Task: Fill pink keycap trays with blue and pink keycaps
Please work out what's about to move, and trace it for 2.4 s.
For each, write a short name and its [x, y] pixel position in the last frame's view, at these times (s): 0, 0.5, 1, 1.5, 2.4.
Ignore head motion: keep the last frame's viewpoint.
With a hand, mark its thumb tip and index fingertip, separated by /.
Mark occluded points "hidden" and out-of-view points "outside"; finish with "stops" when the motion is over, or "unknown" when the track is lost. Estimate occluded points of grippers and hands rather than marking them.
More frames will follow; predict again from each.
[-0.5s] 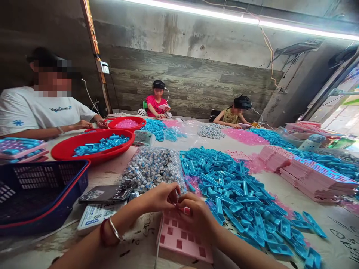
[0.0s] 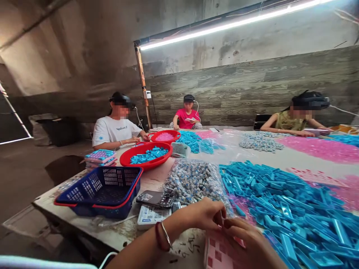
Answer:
left hand: [223, 235]/[227, 224] [222, 234]/[226, 226] [223, 233]/[221, 216] stops
right hand: [223, 234]/[219, 239] [224, 233]/[223, 244] [223, 233]/[225, 243] [224, 232]/[227, 247] [222, 233]/[224, 244]

